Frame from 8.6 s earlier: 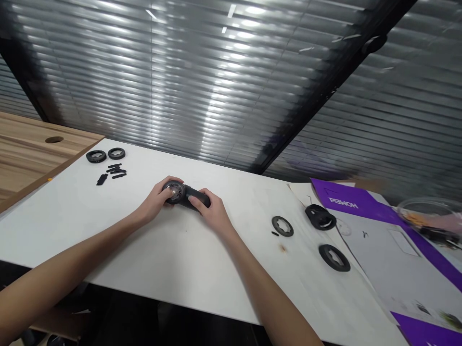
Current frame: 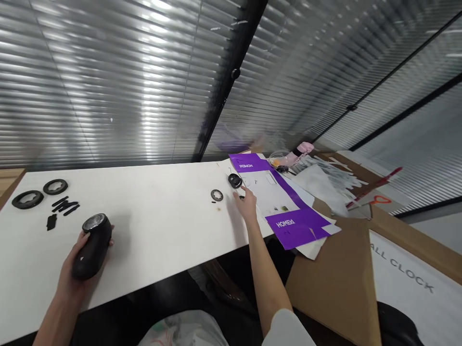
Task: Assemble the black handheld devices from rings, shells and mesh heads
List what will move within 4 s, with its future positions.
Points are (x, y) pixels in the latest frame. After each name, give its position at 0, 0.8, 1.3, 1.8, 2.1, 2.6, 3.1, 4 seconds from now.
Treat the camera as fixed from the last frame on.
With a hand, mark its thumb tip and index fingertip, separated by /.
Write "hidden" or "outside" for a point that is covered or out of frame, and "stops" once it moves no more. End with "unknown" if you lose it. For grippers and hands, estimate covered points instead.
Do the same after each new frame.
black handheld device with mesh head: (92, 247) (112, 244) (127, 249) (126, 251) (115, 251) (118, 247) (113, 251) (112, 246)
black ring cap: (240, 192) (187, 200) (137, 224) (139, 227) (132, 230) (131, 226) (124, 226) (118, 223)
left hand: (91, 238)/(94, 224) (103, 222)/(110, 214) (116, 223)/(136, 218) unknown
right hand: (234, 190)/(238, 186) (192, 193)/(191, 188) (132, 212)/(142, 221) (132, 210)/(135, 224) (119, 219)/(109, 216) (119, 219)/(107, 217) (118, 217)/(112, 228) (114, 213)/(101, 224)

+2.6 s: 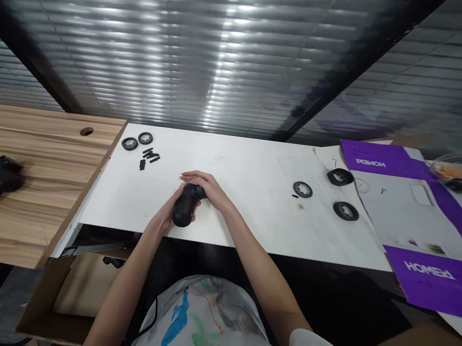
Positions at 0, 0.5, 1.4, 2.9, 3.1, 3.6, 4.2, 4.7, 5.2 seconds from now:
black handheld device with mesh head: (186, 205) (182, 206) (181, 202) (173, 200) (178, 200) (190, 210) (190, 214) (193, 213) (216, 200)
black ring cap: (199, 191) (193, 189) (188, 185) (178, 183) (183, 184) (205, 199) (209, 204) (207, 202) (218, 188)
left hand: (183, 183)/(198, 195) (188, 184)/(194, 198) (183, 178)/(190, 192) (175, 176)/(182, 187) (177, 176)/(184, 187) (197, 197)/(195, 183) (201, 201)/(201, 194) (201, 204)/(199, 192) (211, 219)/(213, 191)
right hand: (191, 181)/(181, 176) (190, 179)/(183, 187) (185, 174)/(174, 181) (177, 173)/(172, 183) (179, 172)/(172, 181) (204, 191)/(206, 204) (202, 213)/(206, 195) (206, 203)/(204, 194) (202, 219)/(227, 184)

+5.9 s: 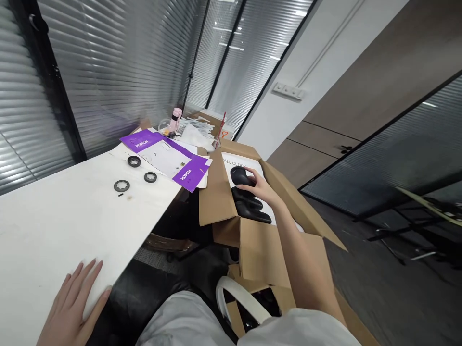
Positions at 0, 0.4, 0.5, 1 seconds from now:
black handheld device with mesh head: (243, 177) (238, 181) (238, 185) (237, 185)
right hand: (235, 185)/(240, 167) (243, 185)/(238, 177) (241, 185)/(236, 179) (231, 181)/(233, 184)

